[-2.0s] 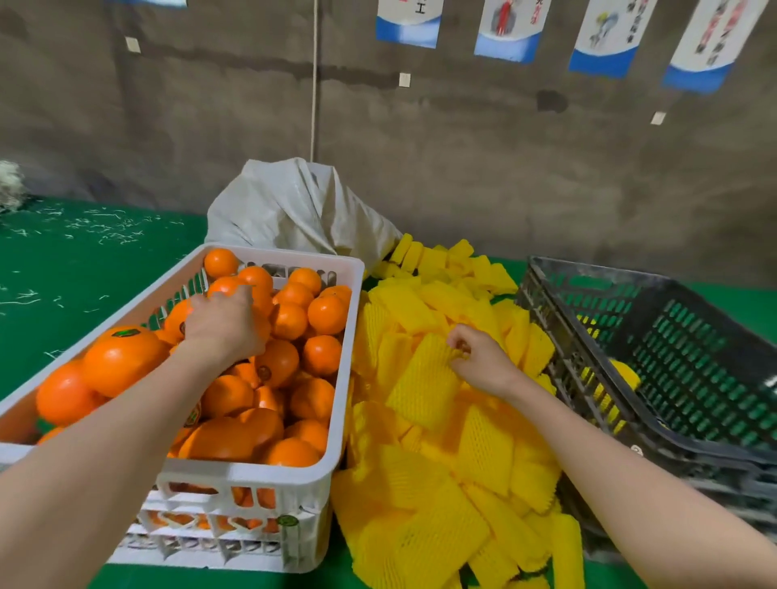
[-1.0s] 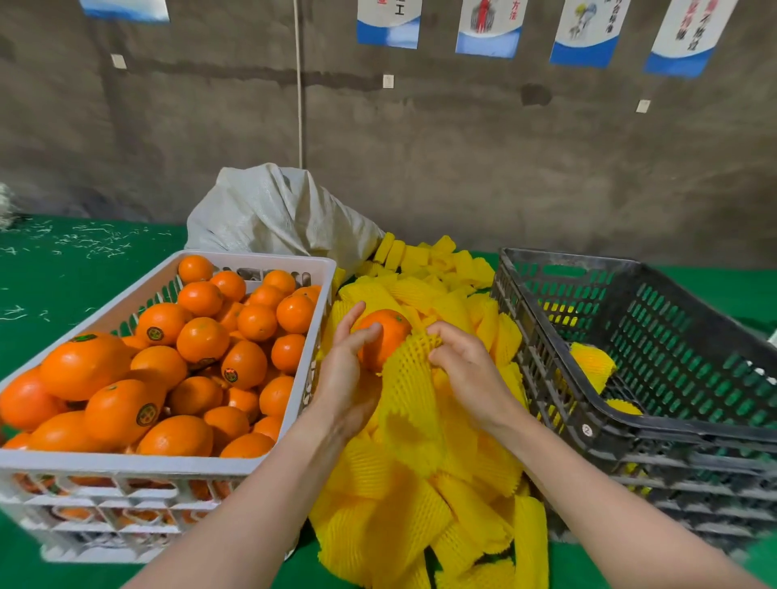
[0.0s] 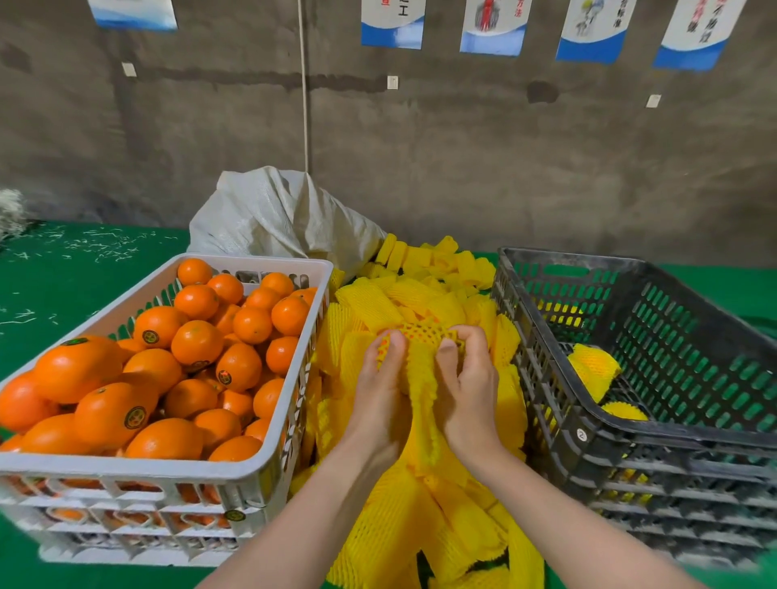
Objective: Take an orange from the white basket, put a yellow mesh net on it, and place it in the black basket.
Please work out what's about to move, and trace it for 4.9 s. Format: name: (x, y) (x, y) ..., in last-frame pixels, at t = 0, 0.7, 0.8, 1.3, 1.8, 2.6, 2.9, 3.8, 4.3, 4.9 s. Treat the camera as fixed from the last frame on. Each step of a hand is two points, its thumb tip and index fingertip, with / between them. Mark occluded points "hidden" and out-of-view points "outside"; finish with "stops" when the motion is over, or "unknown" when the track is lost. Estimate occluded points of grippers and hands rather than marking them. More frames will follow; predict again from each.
orange: (415, 349) (414, 362) (415, 361) (416, 366) (425, 364) (411, 373) (432, 361) (660, 419) hidden hidden
yellow foam mesh net: (421, 370) (412, 363) (414, 362) (416, 367) (414, 365) (413, 371) (431, 359) (645, 419) hidden hidden
left hand: (403, 336)/(410, 331) (383, 319)/(407, 326) (381, 316)/(397, 325) (384, 317)/(382, 366) (377, 315)/(399, 345) (411, 330)/(425, 335) (412, 315)/(416, 329) (591, 364)/(587, 369) (591, 367)/(587, 371) (516, 332)/(519, 332)
right hand: (444, 336)/(439, 341) (441, 334)/(431, 340) (446, 329)/(425, 340) (426, 321)/(410, 338) (438, 320)/(405, 334) (432, 369)/(452, 312) (404, 379)/(425, 322) (623, 436)/(600, 414) (622, 434)/(615, 421) (544, 307)/(539, 311)

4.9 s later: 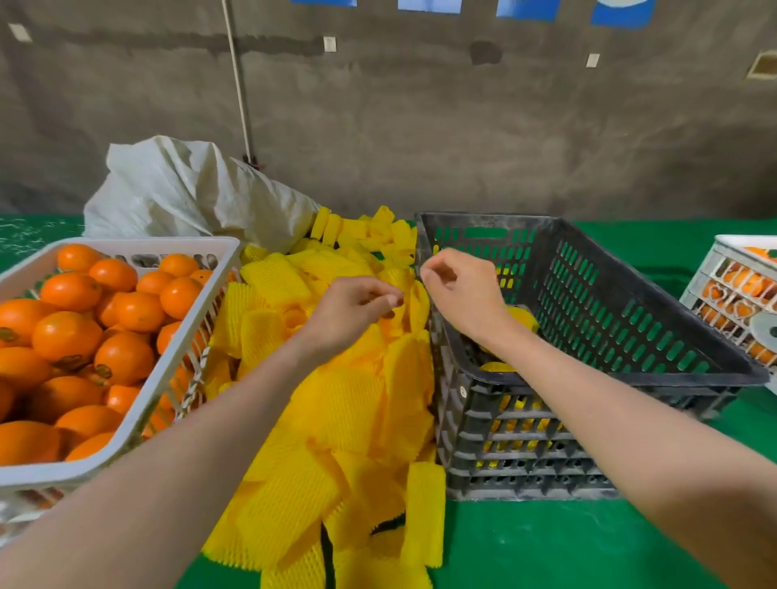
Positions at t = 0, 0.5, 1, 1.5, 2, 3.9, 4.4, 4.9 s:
orange: (67, 336) (67, 336) (76, 341) (116, 296) (205, 293) (281, 333) (295, 335) (288, 335)
yellow foam mesh net: hidden (360, 424) (266, 350) (191, 357) (206, 376) (273, 334) (287, 341) (281, 336)
left hand: (396, 296)/(403, 296) (163, 315)/(174, 321) (86, 340)/(54, 313) (119, 291)/(81, 279) (189, 284)/(206, 271) (208, 282)/(238, 303) (236, 299)/(271, 332) (231, 265)/(272, 307)
right hand: (425, 268)/(422, 273) (342, 395)/(344, 376) (266, 322)/(261, 313) (188, 299)/(163, 301) (175, 316)/(166, 313) (294, 285)/(275, 301) (315, 296)/(276, 309) (318, 284)/(296, 294)

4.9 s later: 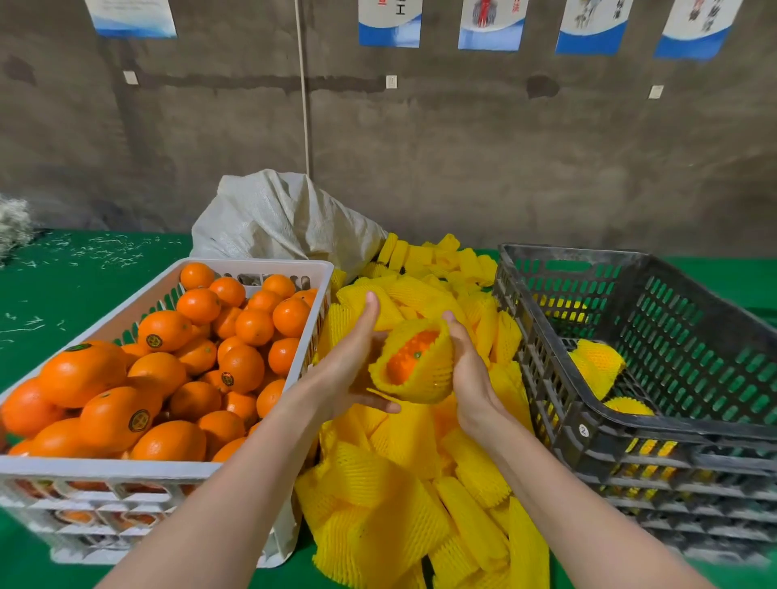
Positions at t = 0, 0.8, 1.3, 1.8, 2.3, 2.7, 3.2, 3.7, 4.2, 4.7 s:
orange: (414, 359) (404, 385) (416, 376) (491, 341) (604, 362) (581, 401) hidden hidden hidden hidden
yellow foam mesh net: (416, 361) (405, 382) (417, 378) (491, 344) (604, 362) (581, 401) hidden hidden hidden hidden
yellow foam mesh net: hidden hidden hidden hidden hidden hidden hidden (515, 421) (352, 332) (282, 372)
left hand: (380, 294)/(414, 334) (426, 347)/(425, 365) (441, 374)/(402, 317) (520, 366)/(469, 292) (582, 333)/(585, 332) (577, 337)/(582, 328) (523, 330)/(526, 331) (373, 338)/(377, 336) (177, 325)/(180, 312) (131, 368)/(63, 351)
right hand: (447, 314)/(428, 322) (432, 322)/(447, 354) (414, 351)/(403, 337) (462, 339)/(468, 303) (577, 345)/(574, 308) (548, 408)/(534, 356) (512, 291)/(503, 287) (498, 388)/(485, 372) (383, 305)/(371, 306) (312, 343)/(300, 342)

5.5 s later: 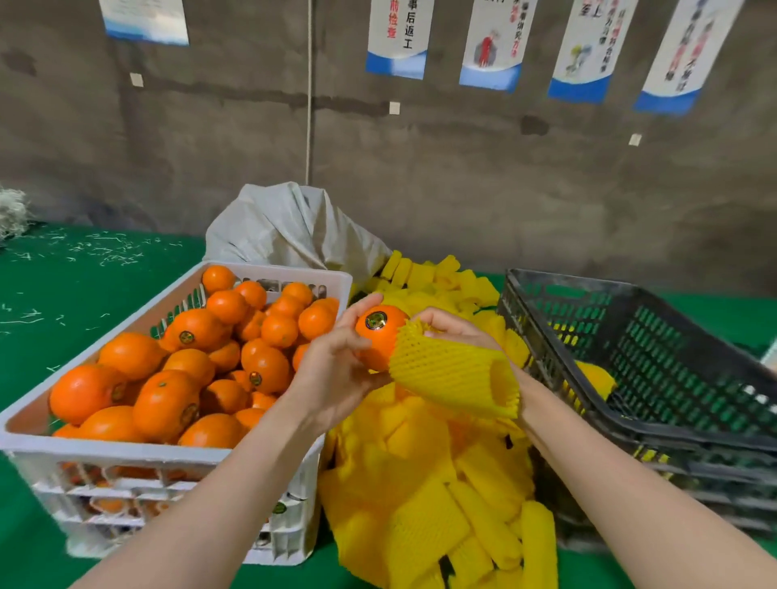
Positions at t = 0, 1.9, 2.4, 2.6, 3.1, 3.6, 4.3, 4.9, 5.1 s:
orange with sticker: (380, 336) (448, 366) (451, 362) (456, 363) (449, 360) (498, 338) (580, 400) hidden hidden
yellow foam mesh net: (453, 370) (466, 364) (454, 363) (454, 365) (457, 355) (508, 338) (587, 398) hidden hidden
left hand: (384, 343)/(392, 296) (434, 319)/(442, 340) (417, 319)/(425, 338) (417, 318)/(428, 337) (451, 316)/(461, 339) (478, 296)/(501, 316) (579, 366)/(592, 350) (590, 375)/(589, 367) (512, 352)/(509, 339)

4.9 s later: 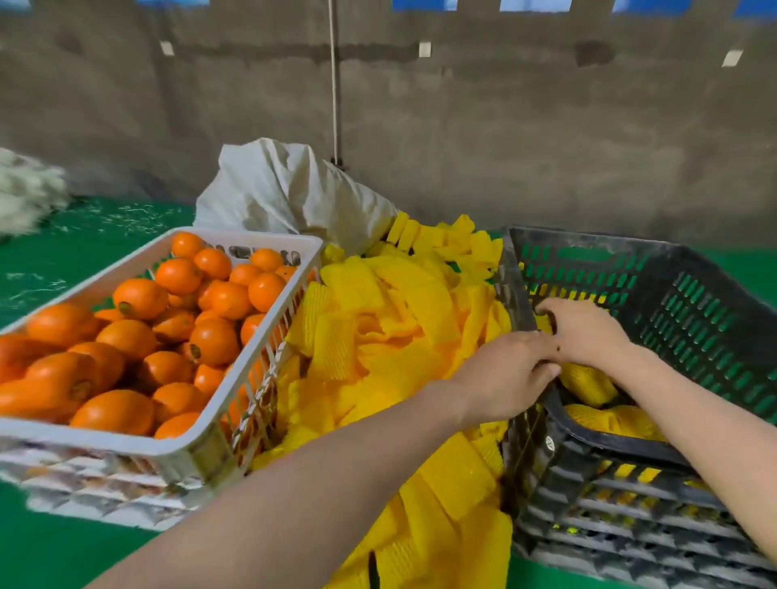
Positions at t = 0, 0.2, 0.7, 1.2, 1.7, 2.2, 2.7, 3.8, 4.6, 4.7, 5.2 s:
orange with sticker: (214, 341) (214, 341) (209, 338) (218, 306) (261, 285) (328, 328) (340, 338) (341, 333) (354, 336) (357, 338) (364, 335)
yellow foam mesh net: (334, 346) (334, 346) (334, 346) (330, 353) (322, 351) (333, 417) (338, 432) (339, 347) (353, 341) (356, 342) (350, 336)
left hand: (549, 362)/(555, 351) (437, 332)/(443, 314) (224, 340)/(209, 333) (232, 320)/(204, 287) (245, 283)/(277, 259) (327, 329)/(338, 297) (339, 323)/(343, 299) (314, 291)/(374, 307) (315, 278)/(359, 291) (319, 282)/(360, 299) (305, 276)/(315, 320)
right hand: (541, 330)/(534, 309) (521, 291)/(515, 288) (331, 326)/(332, 313) (322, 348)/(341, 320) (330, 297)/(313, 276) (316, 360)/(305, 359) (337, 367)/(330, 374) (371, 293)/(367, 300) (393, 303)/(370, 323) (393, 300)/(361, 317) (390, 300)/(366, 297)

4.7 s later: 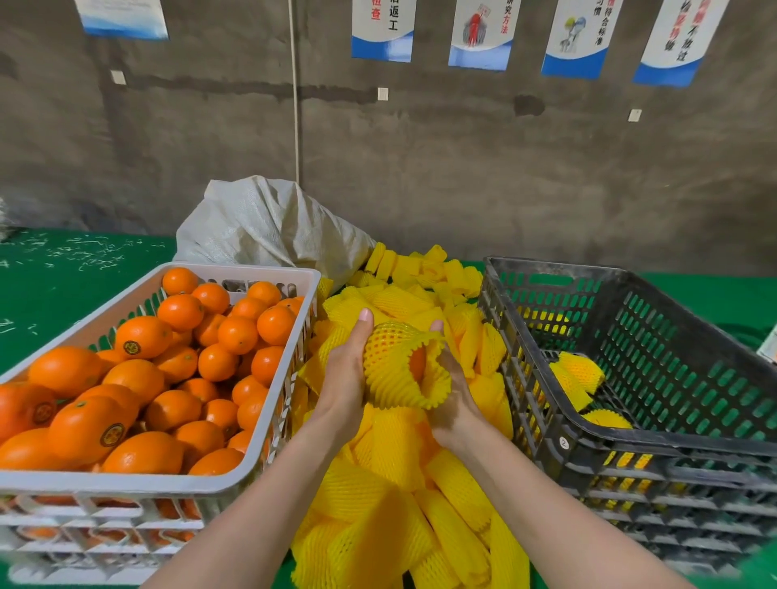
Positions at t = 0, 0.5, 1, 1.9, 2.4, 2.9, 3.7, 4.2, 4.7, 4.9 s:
orange with sticker: (401, 362) (406, 359) (408, 361) (398, 377) (414, 385) (414, 377) (600, 316) (585, 389) hidden hidden
yellow foam mesh net: (406, 366) (399, 360) (407, 361) (398, 377) (414, 385) (415, 374) (605, 317) (587, 389) hidden hidden
left hand: (373, 314)/(403, 327) (357, 309)/(362, 348) (369, 321)/(371, 350) (406, 320)/(439, 369) (436, 354)/(439, 362) (417, 309)/(420, 324) (566, 327)/(563, 307) (571, 373)/(588, 345) (580, 356)/(581, 352) (567, 383)/(562, 375)
right hand: (427, 327)/(404, 343) (425, 327)/(404, 325) (428, 324)/(407, 333) (416, 324)/(445, 369) (426, 315)/(449, 351) (414, 344)/(415, 327) (571, 317)/(596, 294) (582, 401)/(555, 358) (551, 351)/(536, 332) (543, 314)/(540, 300)

